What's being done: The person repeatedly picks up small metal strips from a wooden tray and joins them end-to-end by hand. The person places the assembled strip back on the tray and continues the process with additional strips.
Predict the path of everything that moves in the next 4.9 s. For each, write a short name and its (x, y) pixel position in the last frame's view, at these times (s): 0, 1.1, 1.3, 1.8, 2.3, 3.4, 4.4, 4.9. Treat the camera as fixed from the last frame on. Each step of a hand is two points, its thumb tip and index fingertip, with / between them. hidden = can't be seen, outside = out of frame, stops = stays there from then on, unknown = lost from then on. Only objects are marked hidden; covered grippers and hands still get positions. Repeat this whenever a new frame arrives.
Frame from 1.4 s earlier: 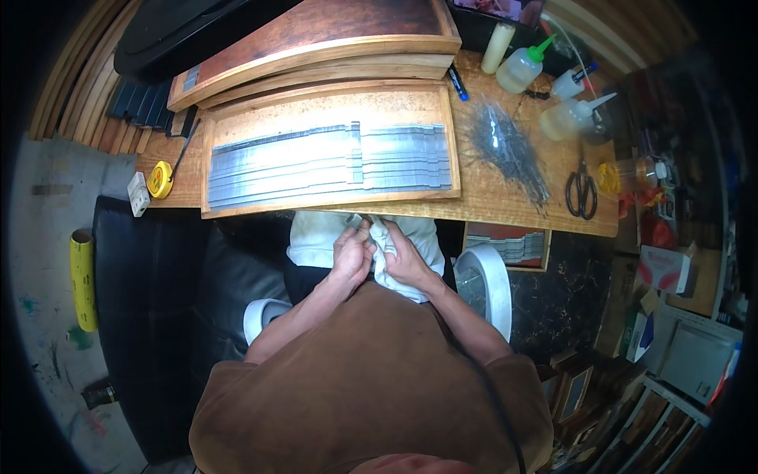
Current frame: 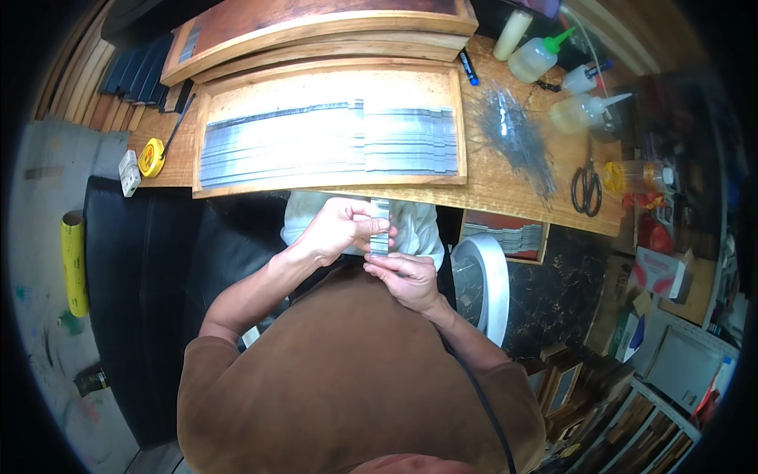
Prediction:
small stack of thin metal strips: (379, 228) (391, 193) (392, 192) (394, 193) (393, 186) hidden hidden hidden
left hand: (388, 223)/(389, 221) (395, 200)/(416, 186) (397, 198)/(417, 186) (398, 200)/(413, 192) (397, 194)/(410, 161) (453, 224)/(464, 251) (464, 231)/(470, 260) (460, 234)/(468, 265)
right hand: (369, 270)/(370, 258) (398, 197)/(393, 185) (397, 197)/(395, 184) (393, 198)/(392, 181) (396, 191)/(392, 180) (261, 328)/(245, 316) (261, 328)/(250, 315) (262, 327)/(253, 314)

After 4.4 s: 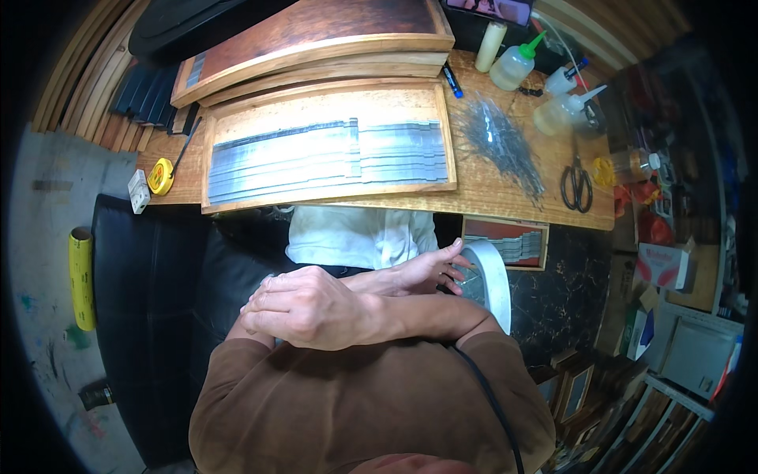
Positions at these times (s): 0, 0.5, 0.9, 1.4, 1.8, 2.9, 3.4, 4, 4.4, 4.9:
small stack of thin metal strips: hidden hidden hidden hidden hidden (379, 195) (379, 197) (378, 241) (386, 245) (383, 215)
left hand: (459, 238)/(469, 268) (455, 242)/(467, 272) (454, 243)/(466, 271) (457, 245)/(468, 269) (449, 243)/(462, 264) (386, 199)/(392, 155) (387, 205)/(392, 167) (395, 261)/(400, 260) (395, 235)/(396, 243) (388, 217)/(407, 203)
right hand: (267, 332)/(256, 319) (268, 331)/(260, 319) (270, 332)/(261, 320) (271, 332)/(260, 320) (279, 328)/(267, 318) (388, 194)/(385, 184) (387, 203)/(384, 193) (379, 244)/(379, 241) (389, 219)/(384, 232) (390, 217)/(382, 203)

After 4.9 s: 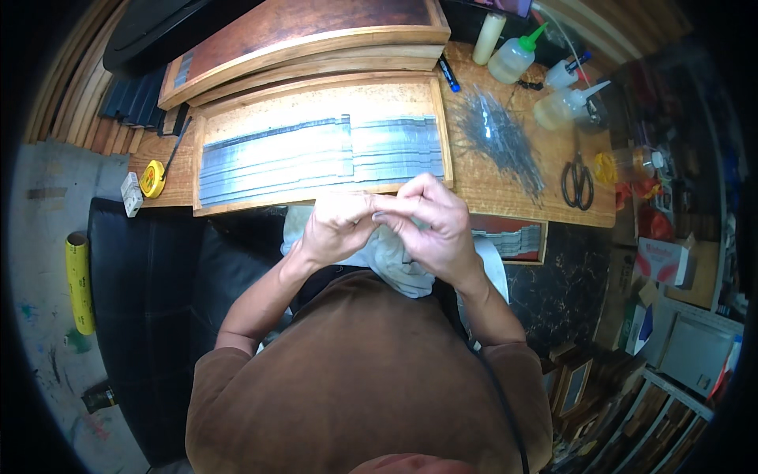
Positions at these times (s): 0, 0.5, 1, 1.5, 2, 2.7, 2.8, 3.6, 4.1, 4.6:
small stack of thin metal strips: (377, 214) (375, 231) (374, 244) hidden hidden hidden hidden (345, 254) (341, 258) (349, 260)
left hand: (382, 216)/(401, 202) (392, 242)/(393, 240) (380, 234)/(386, 240) (361, 257)/(365, 252) (350, 255)/(350, 255) (353, 264)/(355, 259) (354, 264)/(354, 260) (350, 258)/(351, 256) (352, 260)/(352, 258) (353, 261)/(357, 254)
right hand: (384, 218)/(374, 203) (377, 224)/(379, 218) (374, 219)/(369, 224) (350, 250)/(351, 241) (340, 257)/(339, 246) (345, 266)/(338, 253) (345, 266)/(338, 254) (343, 264)/(339, 247) (346, 262)/(341, 249) (349, 256)/(352, 246)

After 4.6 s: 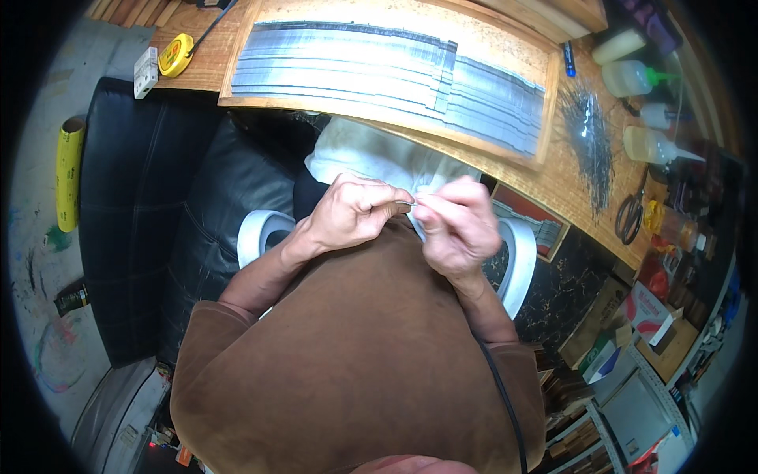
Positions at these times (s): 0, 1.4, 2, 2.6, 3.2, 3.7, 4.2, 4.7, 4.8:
small stack of thin metal strips: (398, 203) (387, 201) (448, 162) (464, 158) (430, 173) (455, 157) (457, 154) (399, 190) (395, 192)
white cloth: (384, 161) (413, 184) (384, 157) stops
left hand: (401, 205)/(409, 199) (395, 206)/(398, 204) (453, 170)/(481, 160) (463, 168)/(478, 161) (432, 175)/(463, 164) (456, 167)/(489, 156) (459, 163)/(483, 153) (405, 198)/(412, 187) (400, 200)/(407, 190)
right hand: (413, 205)/(421, 195) (424, 168)/(423, 174) (455, 173)/(462, 152) (467, 166)/(470, 152) (444, 178)/(446, 157) (460, 164)/(463, 149) (462, 161)/(465, 147) (404, 197)/(404, 179) (401, 201)/(399, 182)

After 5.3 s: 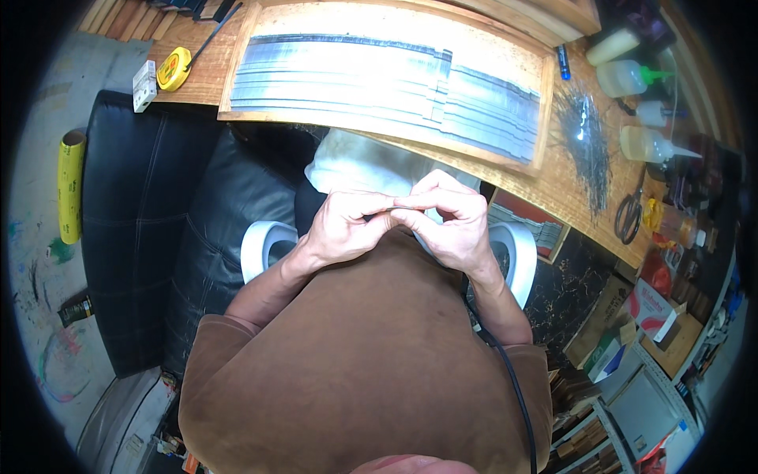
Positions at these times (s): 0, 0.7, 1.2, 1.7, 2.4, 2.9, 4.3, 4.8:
small stack of thin metal strips: (391, 210) (391, 213) (397, 214) (395, 212) (392, 214) (392, 214) (463, 197) (445, 158)
left hand: (401, 216)/(409, 203) (399, 219)/(406, 214) (409, 221)/(417, 213) (402, 216)/(409, 210) (407, 220)/(408, 216) (407, 220)/(410, 210) (455, 195)/(483, 182) (446, 159)/(468, 153)
right hand: (398, 216)/(396, 201) (397, 218)/(396, 206) (449, 198)/(440, 190) (396, 220)/(398, 204) (398, 218)/(399, 205) (397, 220)/(398, 207) (464, 208)/(472, 198) (450, 165)/(455, 149)

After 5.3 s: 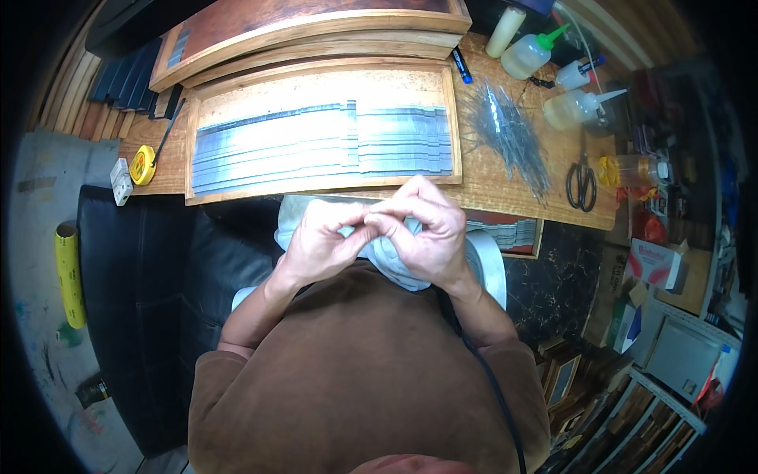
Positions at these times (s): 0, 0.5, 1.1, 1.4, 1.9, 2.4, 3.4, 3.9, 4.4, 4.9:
small stack of thin metal strips: (362, 220) (368, 236) (338, 242) (335, 247) (336, 248) (338, 245) (340, 244) (339, 243) (360, 220) (366, 200)
left hand: (378, 228)/(386, 217) (375, 226)/(378, 231) (352, 245)/(355, 238) (345, 247)/(349, 239) (347, 250)/(352, 239) (348, 250)/(350, 237) (350, 247)/(352, 234) (350, 244)/(353, 229) (368, 224)/(377, 205) (375, 201)/(387, 189)
right hand: (373, 219)/(373, 209) (371, 210)/(366, 218) (341, 247)/(340, 234) (339, 251)/(332, 235) (339, 251)/(335, 239) (337, 252)/(335, 238) (342, 247)/(343, 239) (347, 239)/(347, 236) (455, 190)/(458, 187) (373, 204)/(368, 189)

